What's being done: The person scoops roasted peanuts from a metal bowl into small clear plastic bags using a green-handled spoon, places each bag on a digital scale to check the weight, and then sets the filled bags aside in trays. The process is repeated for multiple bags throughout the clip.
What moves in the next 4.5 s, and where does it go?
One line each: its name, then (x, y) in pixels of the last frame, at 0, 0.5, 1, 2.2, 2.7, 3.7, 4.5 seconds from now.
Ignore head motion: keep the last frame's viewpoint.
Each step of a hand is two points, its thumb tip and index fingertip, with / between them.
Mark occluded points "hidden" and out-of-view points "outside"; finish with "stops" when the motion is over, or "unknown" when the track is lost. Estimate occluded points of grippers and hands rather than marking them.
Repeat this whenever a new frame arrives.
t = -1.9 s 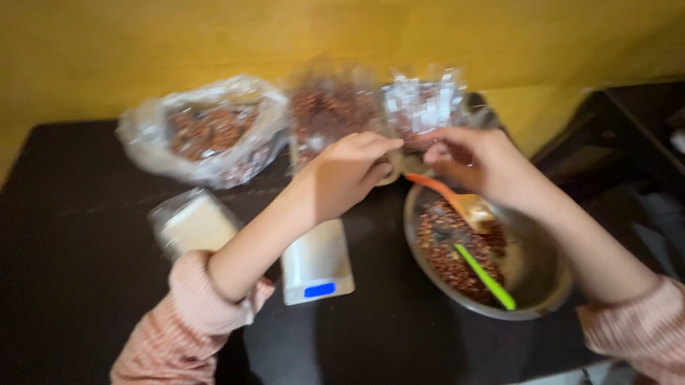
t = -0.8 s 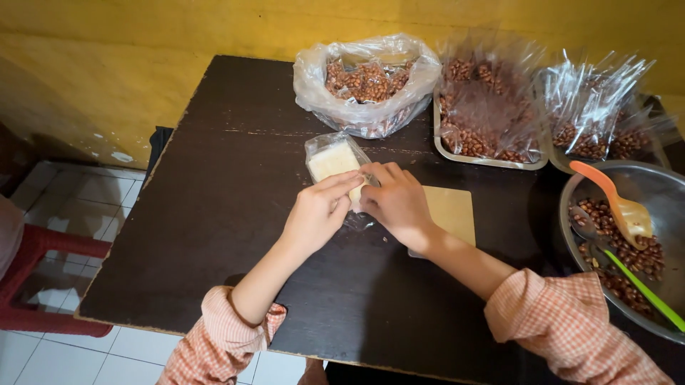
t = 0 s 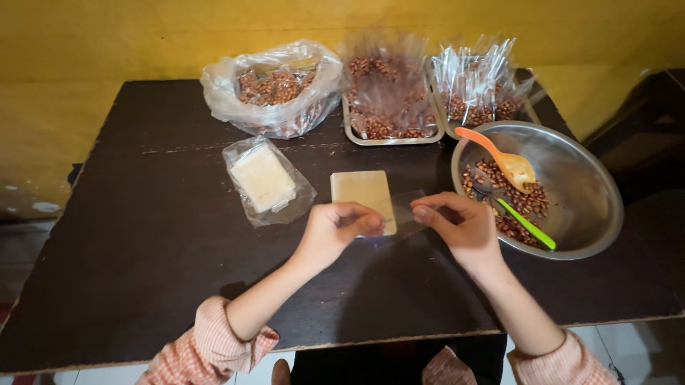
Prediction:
green-handled metal spoon: (514, 214) (514, 214) (514, 227) (622, 227) (595, 225) (655, 177) (590, 220)
small clear plastic bag of peanuts: (394, 215) (422, 199) (461, 210) (468, 263) (474, 229) (503, 210) (500, 194)
left hand: (380, 217)/(381, 215) (414, 190)/(438, 193) (447, 197)/(459, 201) (458, 254)/(468, 263) (460, 221)/(470, 208) (506, 195)/(520, 185) (500, 163)/(515, 167)
right hand: (413, 207)/(413, 202) (426, 231)/(430, 235) (514, 249)/(528, 226) (658, 235)/(674, 238) (637, 233)/(658, 237) outside (609, 227)/(623, 230)

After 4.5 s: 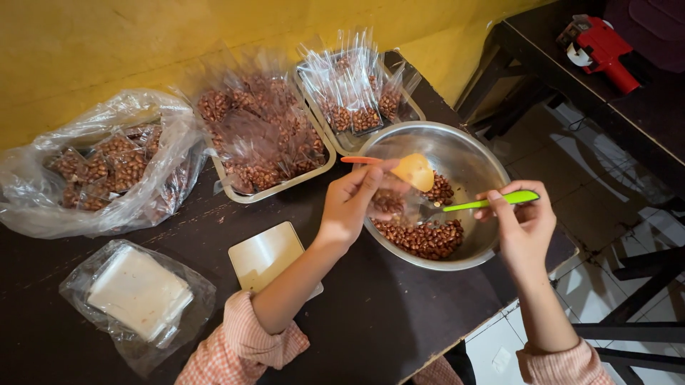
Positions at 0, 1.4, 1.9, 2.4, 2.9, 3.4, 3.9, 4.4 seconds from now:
green-handled metal spoon: (471, 205) (537, 164) (481, 203) (489, 202) (555, 153) (532, 163) (466, 202) (524, 171)
small clear plastic bag of peanuts: (389, 199) (403, 212) (397, 191) (404, 206) (413, 206) (407, 197) (396, 188) (411, 218)
left hand: (377, 169)/(394, 163) (398, 182)/(414, 193) (375, 174)/(393, 161) (394, 177)/(409, 169) (397, 180)/(414, 179) (397, 179)/(417, 180) (375, 167)/(396, 178) (401, 185)/(417, 199)
right hand: (490, 191)/(502, 189) (588, 159)/(618, 159) (505, 190)/(520, 187) (523, 185)/(537, 180) (619, 131)/(644, 128) (581, 148)/(611, 149) (488, 184)/(496, 178) (564, 152)/(575, 150)

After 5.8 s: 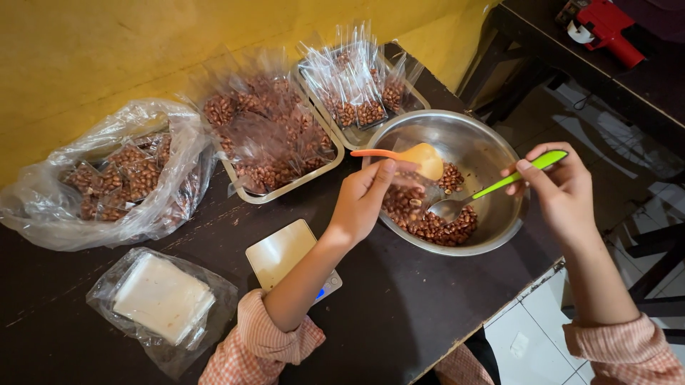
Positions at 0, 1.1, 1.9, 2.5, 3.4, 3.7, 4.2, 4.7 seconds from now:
green-handled metal spoon: (493, 187) (536, 146) (428, 206) (392, 207) stops
small clear plastic bag of peanuts: (404, 192) (414, 206) (332, 173) (239, 268) (190, 293) stops
left hand: (393, 162)/(418, 173) (404, 180)/(425, 185) (329, 148)/(346, 147) (253, 245)/(257, 239) (199, 274)/(195, 242) (206, 289)/(206, 256) (206, 307)/(209, 274) (209, 301)/(206, 268)
right hand: (520, 163)/(529, 159) (593, 131)/(609, 128) (450, 222)/(453, 210) (281, 260)/(272, 233) (290, 296)/(263, 219) (291, 301)/(260, 221) (283, 315)/(256, 250) (271, 306)/(234, 265)

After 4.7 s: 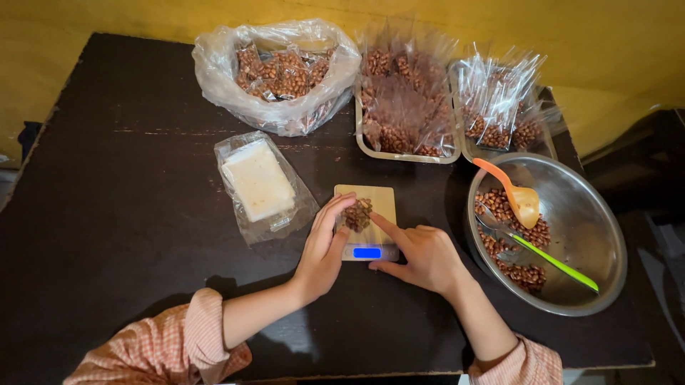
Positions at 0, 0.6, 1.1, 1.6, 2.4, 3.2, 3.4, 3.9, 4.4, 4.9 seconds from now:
green-handled metal spoon: (535, 250) (535, 250) (535, 250) (538, 244) (557, 227) (631, 268) (624, 276) (599, 252) (542, 241) (535, 241)
small clear plastic bag of peanuts: (359, 217) (364, 218) (424, 234) (479, 261) (487, 273) (489, 273) (491, 273) (493, 255) (399, 217) (395, 226)
left hand: (344, 228)/(355, 200) (347, 231)/(358, 202) (403, 268)/(375, 196) (478, 290)/(477, 259) (475, 300)/(474, 278) (478, 303)/(474, 285) (479, 303)/(473, 286) (481, 278)/(484, 261) (397, 232)/(399, 202) (377, 278)/(411, 199)
right hand: (375, 263)/(373, 211) (376, 246)/(368, 229) (423, 231)/(419, 232) (565, 269)/(585, 246) (618, 232)/(598, 229) outside outside (657, 271)/(654, 265) (567, 250)/(579, 251) (560, 256)/(569, 253)

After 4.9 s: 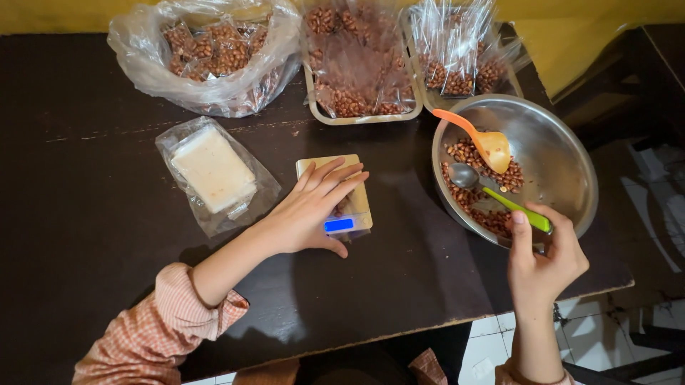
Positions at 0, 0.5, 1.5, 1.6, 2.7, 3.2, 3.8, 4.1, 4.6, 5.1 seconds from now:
green-handled metal spoon: (498, 198) (501, 196) (544, 211) (554, 220) (532, 223) (532, 223) (536, 226) (519, 214) (492, 202) (511, 208)
small clear plastic bag of peanuts: (342, 210) (344, 209) (411, 230) (415, 232) (340, 205) (340, 209) (340, 207) (341, 194) (371, 233) (410, 242)
left hand: (345, 262)/(364, 176) (351, 255)/(368, 180) (425, 266)/(428, 250) (428, 266)/(430, 252) (344, 254)/(359, 181) (343, 259)/(363, 184) (345, 251)/(363, 188) (344, 207)/(360, 190) (365, 211)/(397, 215) (390, 263)/(411, 227)
right hand: (522, 210)/(531, 206) (525, 212)/(533, 208) (604, 238)/(604, 234) (623, 249)/(618, 243) (603, 248)/(599, 246) (602, 250)/(599, 249) (603, 252)/(600, 252) (533, 228)/(554, 232) (469, 220)/(496, 220) (433, 229)/(429, 230)

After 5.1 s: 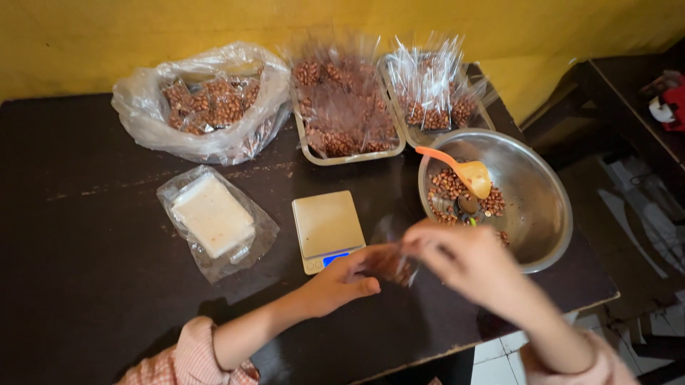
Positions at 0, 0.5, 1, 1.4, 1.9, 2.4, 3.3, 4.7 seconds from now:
small clear plastic bag of peanuts: (394, 264) (438, 113) stops
small empty clear plastic bag: hidden hidden hidden hidden hidden (268, 230) (361, 201) (370, 215)
left hand: (376, 286)/(394, 250) (399, 309)/(410, 300) (402, 310)/(412, 305) (269, 227)/(279, 219) (254, 198)/(259, 191) (259, 201)/(262, 194) (350, 196)/(352, 203) (363, 216)/(366, 215)
right hand: (411, 250)/(409, 252) (453, 104)/(451, 105) (442, 83)/(437, 66) (326, 228)/(317, 219) (266, 219)/(280, 229) (275, 227)/(286, 223) (381, 207)/(379, 202) (381, 218)/(377, 216)

